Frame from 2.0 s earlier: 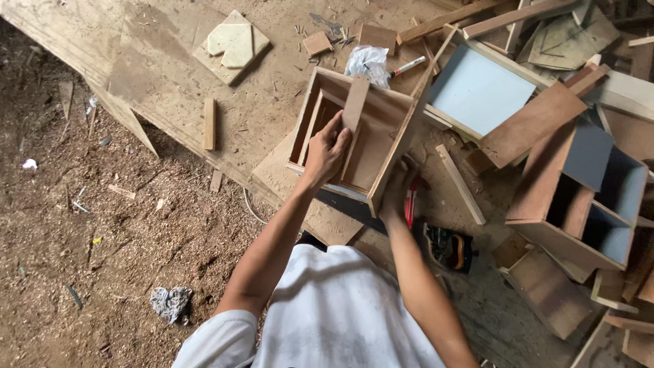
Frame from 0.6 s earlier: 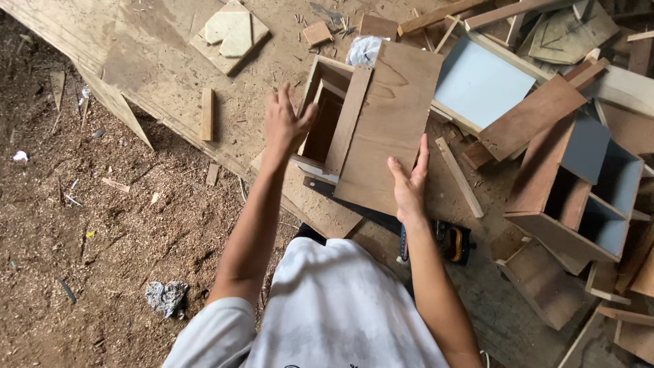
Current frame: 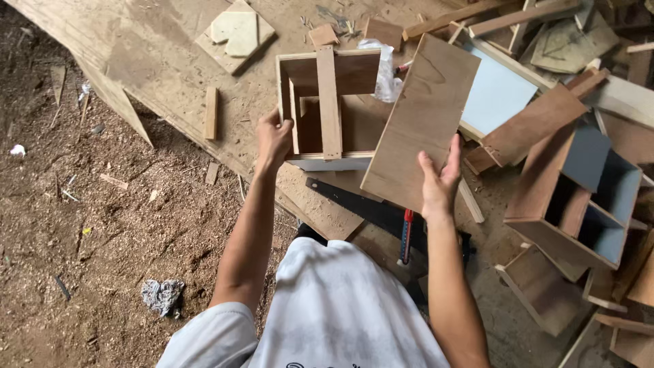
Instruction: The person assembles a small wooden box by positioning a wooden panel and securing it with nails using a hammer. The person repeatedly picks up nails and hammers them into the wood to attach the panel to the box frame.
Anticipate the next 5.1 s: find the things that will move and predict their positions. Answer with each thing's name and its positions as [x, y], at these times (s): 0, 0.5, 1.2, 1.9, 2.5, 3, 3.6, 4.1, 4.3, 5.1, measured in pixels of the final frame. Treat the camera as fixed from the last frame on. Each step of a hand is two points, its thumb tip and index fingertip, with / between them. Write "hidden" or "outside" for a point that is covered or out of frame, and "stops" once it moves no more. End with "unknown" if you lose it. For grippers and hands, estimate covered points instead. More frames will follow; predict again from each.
rectangular plywood panel: [423, 121] [386, 110] [381, 107] [447, 107] [456, 107] [377, 132] [372, 136] [382, 148] stops
small wooden box frame: [329, 107] [327, 113] [323, 108] [337, 109] [353, 101] [333, 123] [355, 158] [380, 179] stops
left hand: [288, 123]/[289, 101] [299, 121]/[301, 98] [297, 104]/[303, 97] [294, 104]/[295, 108] [313, 159]/[296, 173] [315, 94]/[300, 78] [326, 143]/[304, 129] [327, 131]/[323, 135] [326, 137]/[325, 140] [332, 141]/[336, 151]
right hand: [421, 152]/[457, 133] [390, 141]/[419, 111] [386, 133]/[413, 114] [436, 144]/[433, 124] [459, 152]/[453, 139] [396, 157]/[411, 134] [414, 176]/[442, 172] [434, 174]/[440, 164] [423, 186]/[423, 184] [425, 185]/[422, 181]

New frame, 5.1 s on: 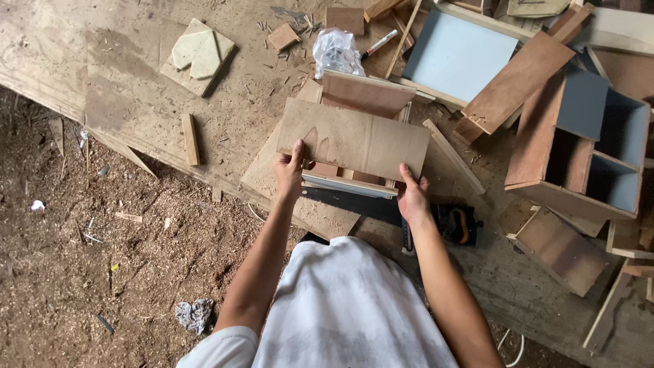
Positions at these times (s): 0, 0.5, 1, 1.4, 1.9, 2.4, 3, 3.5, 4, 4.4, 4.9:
rectangular plywood panel: [354, 139] [367, 126] [380, 127] [359, 126] [361, 125] [350, 112] [334, 108] [334, 108] [332, 107] [331, 106] [343, 114]
small wooden box frame: [349, 177] [349, 177] [349, 177] [349, 177] [349, 177] [302, 116] [367, 127] [373, 139] stops
left hand: [299, 144]/[306, 152] [286, 139]/[289, 138] [326, 202]/[324, 211] [307, 196]/[313, 207] [292, 169]/[299, 167] [258, 128]/[283, 135] [280, 156]/[269, 130] [270, 150]/[268, 126] [268, 145]/[271, 127] [264, 147]/[271, 125] [282, 155]/[267, 124]
right hand: [404, 166]/[403, 162] [428, 155]/[436, 141] [428, 105]/[448, 91] [386, 125]/[407, 98] [374, 146]/[395, 132] [358, 137]/[358, 133] [342, 137]/[344, 134] [334, 135]/[336, 126] [331, 135]/[332, 131] [339, 140]/[336, 143] [350, 146]/[354, 157]

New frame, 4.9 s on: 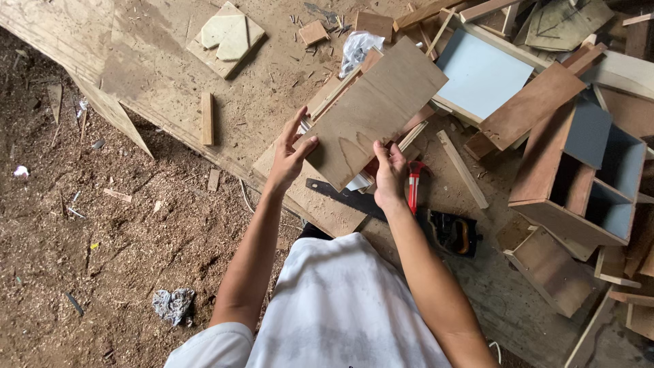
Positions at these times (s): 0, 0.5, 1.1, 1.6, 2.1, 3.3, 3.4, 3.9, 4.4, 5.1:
red claw hammer: [414, 188] [414, 188] [414, 188] [425, 204] [415, 204] [401, 168] [403, 170] [436, 182] [449, 198] [452, 201]
left hand: [316, 140]/[304, 109] [304, 121]/[279, 89] [438, 216]/[441, 209] [446, 222]/[440, 218] [418, 223]/[409, 226] [247, 112]/[248, 115] [247, 99]/[250, 102] [322, 134]/[321, 119] [368, 173]/[367, 169] [365, 175]/[363, 169]
right hand: [379, 141]/[380, 153] [411, 153]/[398, 152] [428, 207]/[425, 205] [415, 208]/[413, 207] [401, 201]/[407, 199] [410, 183]/[420, 185] [411, 184]/[420, 189] [426, 187]/[434, 191] [421, 193]/[430, 188] [417, 203]/[420, 195]

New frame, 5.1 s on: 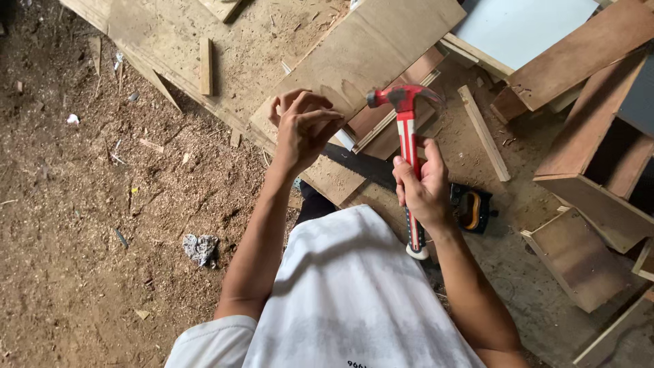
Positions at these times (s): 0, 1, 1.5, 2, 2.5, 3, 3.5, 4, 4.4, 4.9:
red claw hammer: [409, 153] [388, 155] [370, 153] [373, 152] [365, 150] [443, 170] [474, 195] [467, 168] [430, 162] [430, 162]
left hand: [344, 124]/[341, 117] [342, 121]/[340, 115] [339, 123]/[338, 117] [339, 124]/[340, 117] [339, 123]/[338, 117] [386, 144]/[384, 142] [426, 153]/[431, 142] [339, 168]/[342, 166] [269, 135]/[255, 136] [268, 120]/[254, 132]
right hand: [396, 159]/[403, 149] [384, 160]/[386, 153] [377, 161]/[381, 141] [381, 159]/[384, 143] [375, 161]/[379, 149] [435, 157]/[432, 164] [452, 184]/[455, 188] [454, 164]/[456, 165] [420, 142]/[429, 137] [357, 160]/[380, 148]

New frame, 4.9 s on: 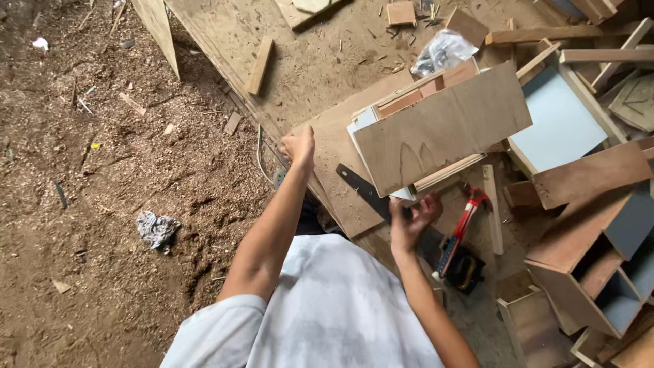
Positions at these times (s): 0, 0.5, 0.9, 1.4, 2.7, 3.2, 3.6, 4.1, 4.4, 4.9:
rectangular plywood panel: [443, 127] [438, 131] [446, 151] [476, 160] [480, 177] [482, 204] [478, 211] [474, 228] [474, 228] [497, 229]
small wooden box frame: [419, 102] [411, 109] [416, 123] [439, 130] [445, 139] stops
large square plywood board: [342, 153] [342, 153] [342, 153] [358, 148] [354, 121] [366, 45] [424, 7] outside [645, 262] [651, 263]
left hand: [311, 132]/[288, 137] [341, 143]/[329, 104] [326, 124]/[323, 107] [340, 144]/[314, 110] [345, 96]/[323, 96] outside/[318, 1] outside outside/[601, 169] [627, 200]/[646, 160] [457, 133]/[448, 120]
right hand: [407, 202]/[428, 196] [423, 181]/[428, 177] [435, 181]/[432, 172] [470, 189]/[456, 183] [392, 245]/[394, 239] [415, 224]/[443, 225] [430, 241]/[448, 237] [568, 325]/[566, 316] [577, 307]/[579, 297] [458, 195]/[463, 194]

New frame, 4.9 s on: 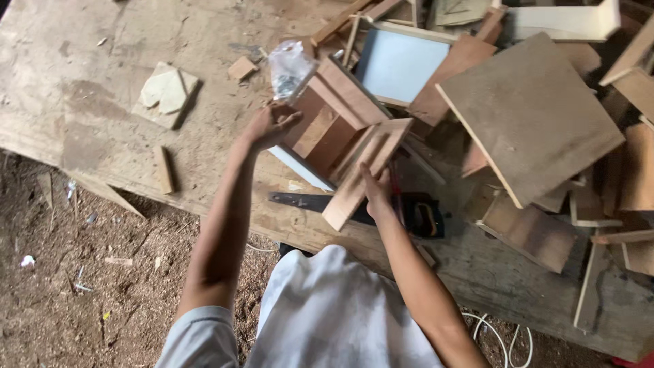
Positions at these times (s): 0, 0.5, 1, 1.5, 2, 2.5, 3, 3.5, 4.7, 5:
rectangular plywood panel: [368, 172] [359, 171] [341, 155] [279, 137] [269, 118] [266, 123] [284, 119] stops
small wooden box frame: [325, 125] [312, 127] [298, 131] [265, 131] [226, 123] stops
left hand: [301, 123]/[296, 118] [283, 164]/[269, 131] [266, 171]/[259, 154] [236, 157]/[250, 153] [302, 205]/[292, 158] [254, 170]/[239, 154] [256, 175]/[258, 165] [256, 175]/[255, 166] [246, 169]/[244, 162] [213, 154]/[214, 151]
right hand: [362, 165]/[372, 162] [377, 173]/[382, 165] [381, 159]/[388, 152] [326, 132]/[331, 128] [321, 114]/[323, 118] [320, 135]/[326, 122] [332, 135]/[340, 119] [328, 137]/[339, 121] [326, 133]/[335, 114] [298, 130]/[302, 113]

